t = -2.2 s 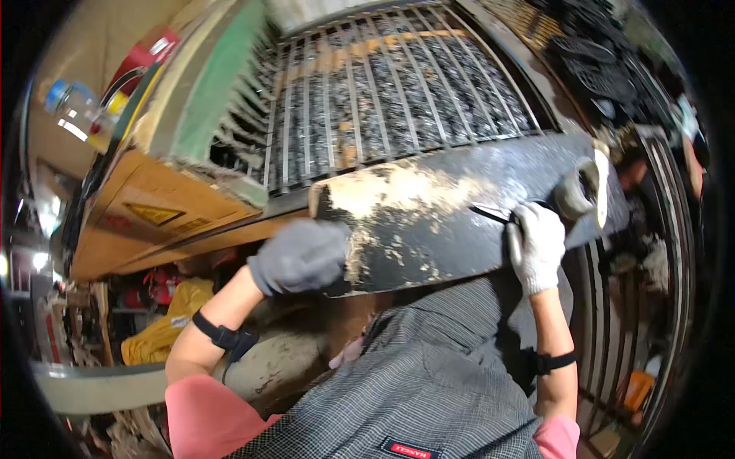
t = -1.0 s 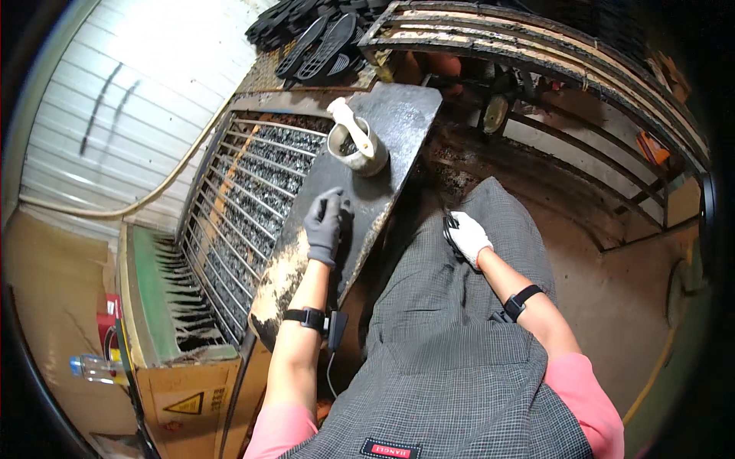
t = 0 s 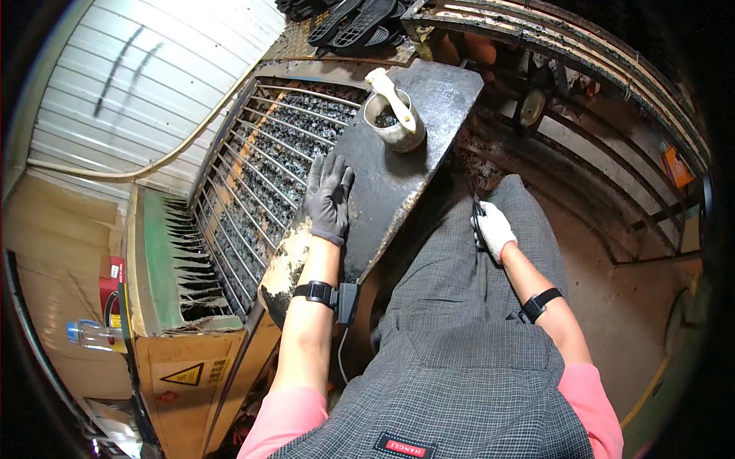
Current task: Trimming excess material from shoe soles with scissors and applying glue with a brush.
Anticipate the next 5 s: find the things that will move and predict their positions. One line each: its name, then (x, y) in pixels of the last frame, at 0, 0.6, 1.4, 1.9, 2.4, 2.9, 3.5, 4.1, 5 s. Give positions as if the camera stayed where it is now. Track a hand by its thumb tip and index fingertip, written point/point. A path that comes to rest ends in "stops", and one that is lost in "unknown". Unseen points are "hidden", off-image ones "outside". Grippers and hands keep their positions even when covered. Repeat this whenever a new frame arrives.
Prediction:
black-handled scissors: (477, 211) (478, 213) (504, 219) (508, 269) (502, 268) (502, 268) (503, 268) (500, 267) (516, 253)
left hand: (332, 174)/(318, 156) (286, 176)/(311, 156) (417, 226)/(460, 217) (413, 226)/(453, 218) (410, 227)/(449, 218) (415, 226)/(452, 216) (409, 227)/(450, 217) (415, 229)/(450, 214) (423, 229)/(452, 216)
right hand: (476, 215)/(474, 206) (474, 218)/(474, 206) (507, 241)/(506, 211) (516, 286)/(513, 257) (513, 288)/(508, 257) (513, 288)/(507, 257) (513, 288)/(508, 258) (514, 288)/(509, 259) (518, 271)/(522, 244)

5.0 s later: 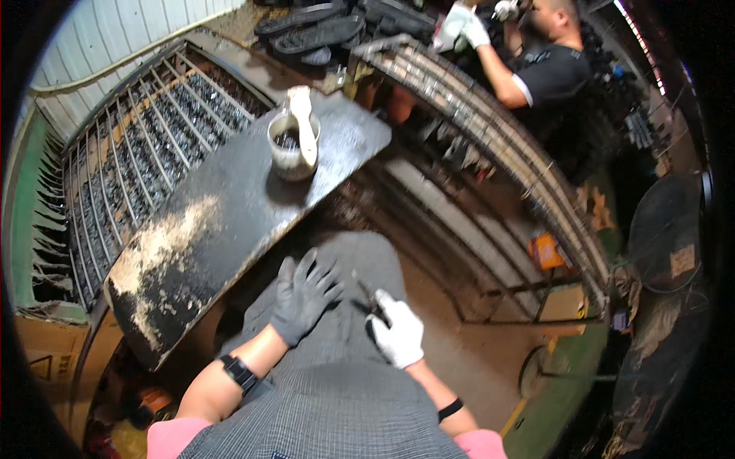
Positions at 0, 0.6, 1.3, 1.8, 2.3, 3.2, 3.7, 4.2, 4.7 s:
black-handled scissors: (373, 301) (375, 303) (374, 305) (372, 303) (377, 304) (385, 305) (387, 304) (390, 303) (373, 291)
left hand: (285, 260)/(316, 253) (299, 260)/(329, 256) (298, 261)/(329, 258) (299, 262)/(331, 264) (301, 263)/(334, 264) (315, 261)/(344, 256) (320, 260)/(347, 256) (304, 312)/(312, 286) (47, 303)/(40, 297)

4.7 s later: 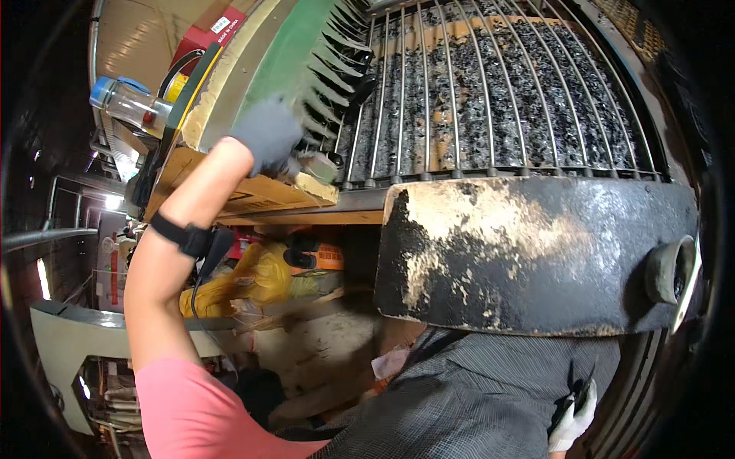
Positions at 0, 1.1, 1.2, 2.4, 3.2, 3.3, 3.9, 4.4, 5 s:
black-handled scissors: (574, 392) hidden hidden (564, 424) (571, 413) (572, 410) (578, 398) (627, 404) hidden
glossy black shoe with white underside: hidden (315, 160) (315, 160) (315, 160) hidden hidden (433, 100) (552, 456) outside
green fringed canvas curtain: (296, 71) (235, 82) (235, 82) (301, 70) stops
left hand: (285, 152)/(276, 141) (112, 154)/(129, 131) (113, 150)/(134, 128) (204, 70)/(206, 50) (338, 161)/(337, 156) (350, 155)/(346, 148) (443, 109)/(434, 81) (582, 387)/(620, 343) (596, 430)/(617, 403)
right hand: (574, 400)/(594, 382) (574, 407)/(588, 401) (574, 407)/(591, 400) (571, 415)/(589, 409) (570, 409)/(588, 400) (570, 410)/(588, 400) (571, 406)/(590, 392) (624, 393)/(622, 380) unknown

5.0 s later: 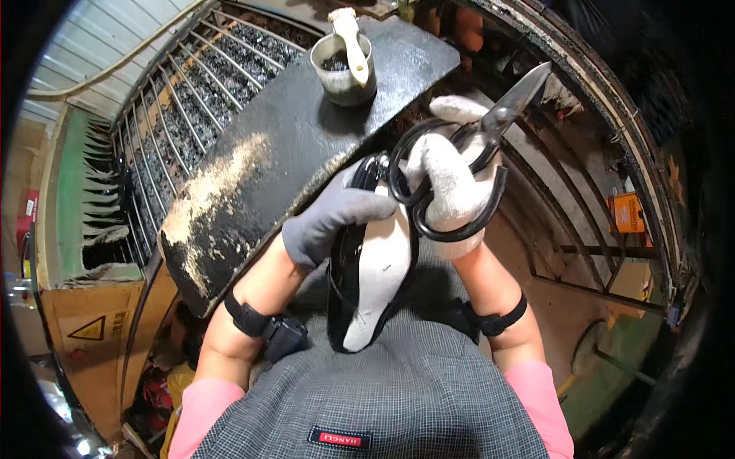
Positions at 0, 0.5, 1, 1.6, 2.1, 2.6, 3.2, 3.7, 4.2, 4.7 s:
black-handled scissors: (473, 143) (458, 155) (399, 265) (397, 253) (394, 258) (405, 261) (408, 220) (292, 165) stops
wooden-handled glue brush: (350, 44) (350, 44) (350, 44) (350, 44) (350, 44) (350, 44) (350, 44) (350, 44) (347, 58) outside
glossy black shoe with white underside: (373, 255) (350, 259) (310, 248) (315, 245) (321, 245) (328, 248) (300, 235) (264, 242) (295, 256) (296, 254)
left hand: (395, 207)/(409, 177) (384, 205)/(399, 173) (292, 216)/(327, 207) (304, 213)/(334, 200) (306, 205)/(330, 196) (306, 203)/(333, 191) (282, 215)/(308, 197) (323, 251)/(304, 182) (330, 241)/(329, 190) (330, 237)/(328, 188)
right hand: (430, 145)/(434, 106) (409, 150)/(414, 119) (391, 291)/(386, 273) (396, 262)/(388, 256) (387, 280)/(385, 276) (392, 278)/(390, 281) (386, 232)/(386, 213) (350, 71)/(329, 67) (356, 41)/(343, 36) (337, 10)/(340, 8)

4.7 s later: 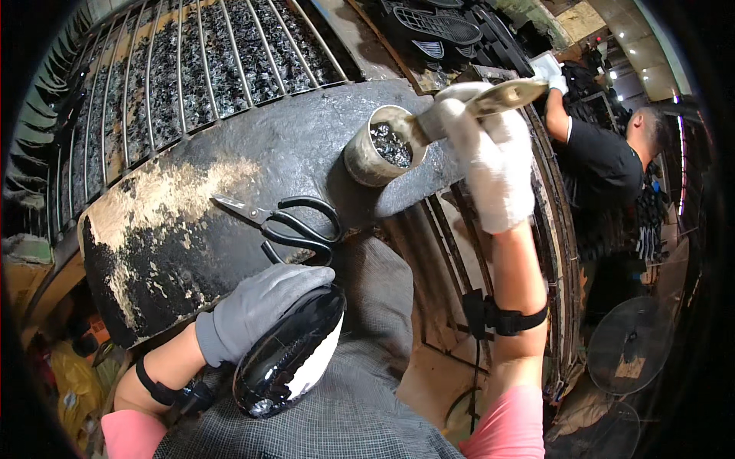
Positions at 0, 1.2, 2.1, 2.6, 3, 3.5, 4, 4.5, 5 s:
wooden-handled glue brush: (471, 109) (431, 236) (483, 388) (499, 253) (500, 230) (445, 379) (468, 358) (487, 307) (563, 262)
glossy black shoe with white underside: (292, 350) (354, 320) (402, 305) (375, 286) (382, 293) (392, 302) (392, 301) (389, 304) (426, 292)
left hand: (309, 322)/(325, 275) (351, 288)/(373, 268) (389, 317)/(426, 259) (354, 322)/(366, 255) (360, 317)/(379, 256) (395, 280)/(400, 267) (400, 261)/(421, 278) (382, 272)/(398, 282) (439, 286)/(427, 273)
right hand: (447, 108)/(445, 102) (441, 237)/(433, 239) (493, 413)/(502, 400) (519, 259)/(504, 257) (525, 248)/(513, 244) (452, 373)/(454, 372) (467, 374)/(469, 366) (485, 325)/(484, 317) (559, 269)/(567, 257)

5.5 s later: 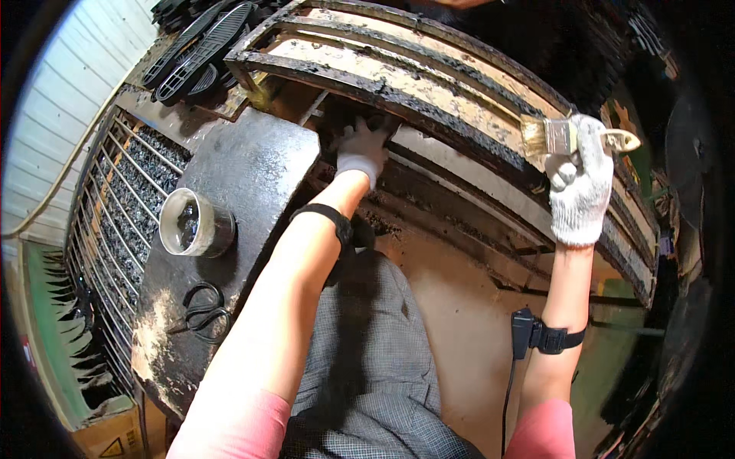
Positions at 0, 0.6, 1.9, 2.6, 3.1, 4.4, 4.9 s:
black-handled scissors: (200, 318) (200, 318) (187, 310) (291, 387) (295, 398) (322, 411) (306, 315)
wooden-handled glue brush: (574, 137) (417, 99) (197, 208) stops
glossy black shoe with white underside: (86, 312) (86, 312) (107, 341) (231, 385) (251, 378) (253, 373) (273, 390)
left hand: (388, 155)/(378, 128) (224, 354)/(220, 335) (117, 353)/(96, 334) (218, 381)/(235, 352) (229, 366)/(244, 343) (221, 362)/(242, 338) (253, 389)/(280, 345)
right hand: (583, 128)/(574, 120) (427, 111)/(420, 79) (213, 313)/(190, 307) (294, 400)/(295, 387) (305, 406)/(304, 400) (332, 418)/(329, 413) (331, 317)/(308, 307)

